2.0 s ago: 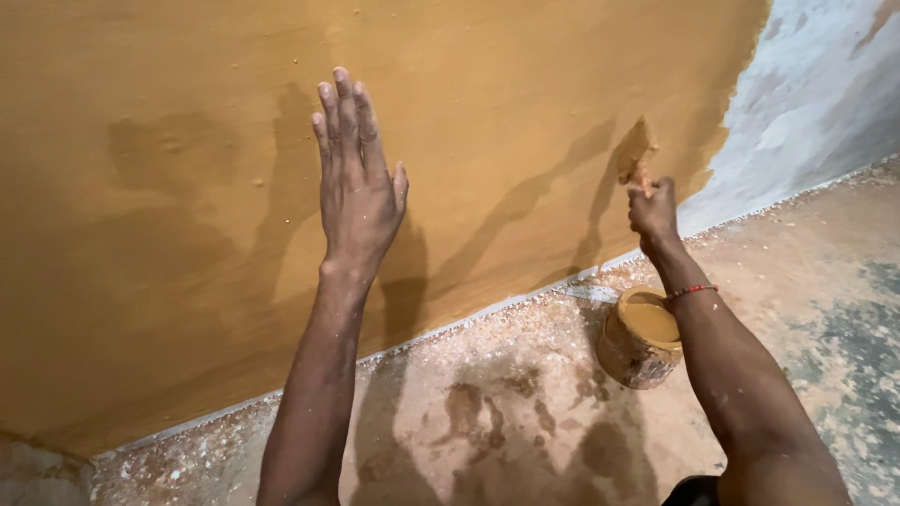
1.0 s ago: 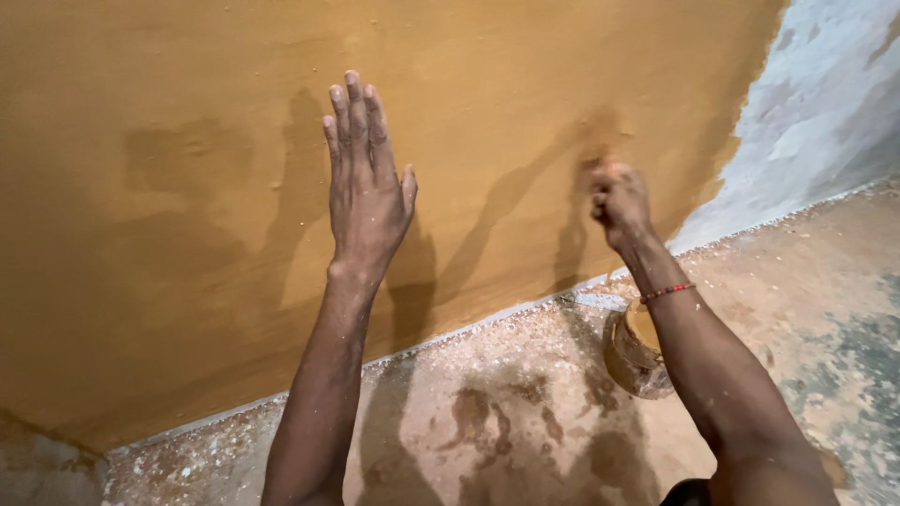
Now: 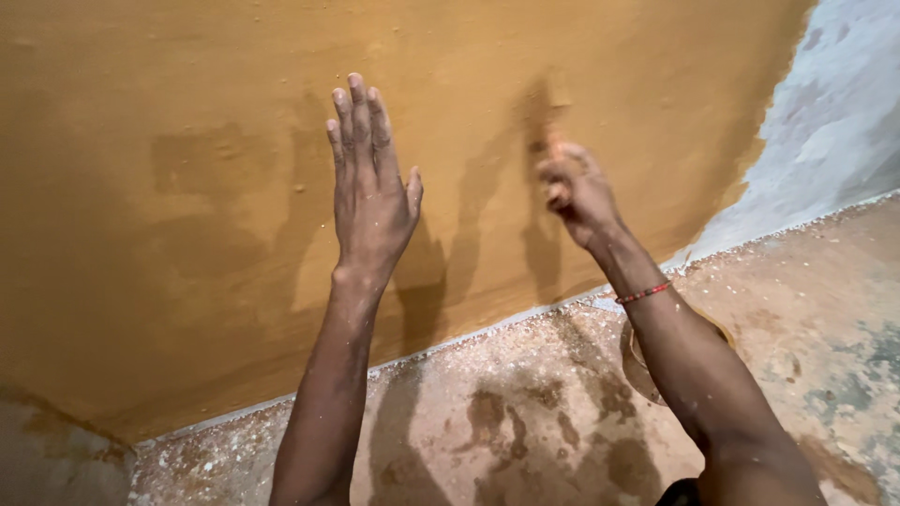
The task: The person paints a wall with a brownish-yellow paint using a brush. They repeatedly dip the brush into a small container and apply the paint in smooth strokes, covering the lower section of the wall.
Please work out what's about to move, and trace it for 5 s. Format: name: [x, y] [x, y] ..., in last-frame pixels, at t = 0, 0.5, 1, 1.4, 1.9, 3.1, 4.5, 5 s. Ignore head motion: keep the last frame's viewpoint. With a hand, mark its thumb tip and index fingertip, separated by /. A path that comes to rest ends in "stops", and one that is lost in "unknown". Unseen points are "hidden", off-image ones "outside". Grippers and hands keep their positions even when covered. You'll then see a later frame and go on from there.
paintbrush with orange handle: [546, 129] [578, 111] [498, 175] [588, 132] [518, 182] [501, 141] [573, 98] [524, 90]
left hand: [415, 171]/[369, 92] [415, 171]/[371, 92] [427, 176]/[385, 100] [424, 173]/[383, 98] [430, 175]/[389, 96] [423, 171]/[376, 92] [406, 179]/[359, 101] [400, 174]/[349, 96]
right hand: [546, 169]/[556, 150] [581, 152]/[593, 142] [535, 207]/[528, 186] [594, 161]/[604, 162] [551, 205]/[548, 193] [556, 159]/[547, 153] [581, 121]/[583, 107] [555, 122]/[557, 118]

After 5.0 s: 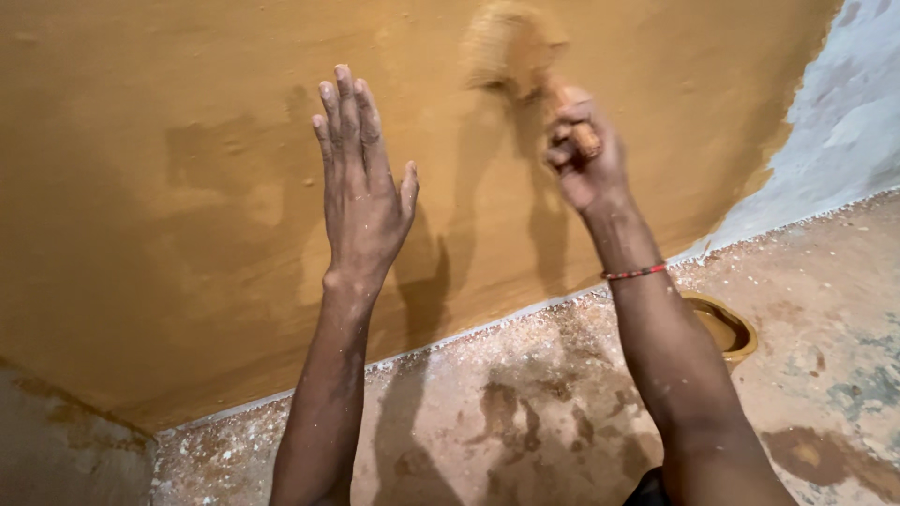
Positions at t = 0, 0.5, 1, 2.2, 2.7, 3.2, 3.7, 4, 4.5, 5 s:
paintbrush with orange handle: [539, 76] [681, 78] [478, 145] [547, 107] [629, 115] [551, 121] [599, 139] [494, 194] [688, 125] [505, 199]
left hand: [410, 167]/[358, 87] [419, 166]/[368, 86] [434, 167]/[390, 87] [431, 169]/[388, 90] [434, 169]/[391, 90] [434, 171]/[392, 90] [441, 170]/[399, 88] [443, 171]/[402, 88] [438, 165]/[392, 83] [444, 168]/[405, 86]
right hand: [572, 109]/[573, 105] [674, 101]/[680, 93] [545, 168]/[526, 147] [597, 138]/[590, 129] [641, 140]/[642, 131] [594, 155]/[589, 144] [604, 170]/[606, 154] [551, 215]/[532, 194] [672, 154]/[683, 146] [565, 223]/[543, 197]

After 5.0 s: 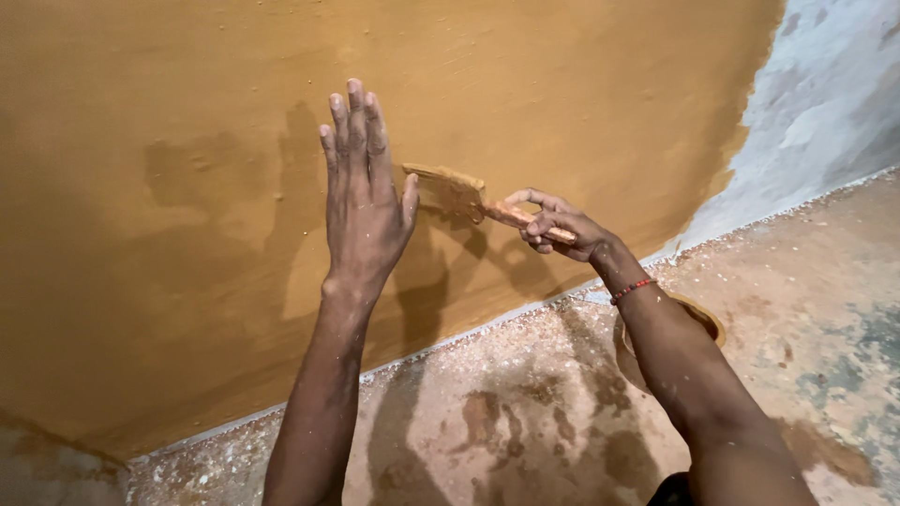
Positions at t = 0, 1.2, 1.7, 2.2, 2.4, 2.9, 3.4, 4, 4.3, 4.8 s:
paintbrush with orange handle: [477, 205] [531, 113] [483, 149] [588, 109] [602, 118] [461, 154] [587, 123] [525, 112] [588, 111] [474, 134]
left hand: [411, 177]/[365, 98] [395, 176]/[341, 96] [401, 177]/[349, 97] [397, 176]/[344, 95] [399, 175]/[347, 96] stops
right hand: [535, 227]/[514, 202] [550, 154]/[548, 130] [520, 182]/[504, 155] [576, 142]/[585, 127] [582, 144]/[590, 130] [518, 177]/[495, 157] [578, 143]/[582, 130] [538, 152]/[540, 129] [573, 139]/[576, 123] [517, 171]/[502, 148]

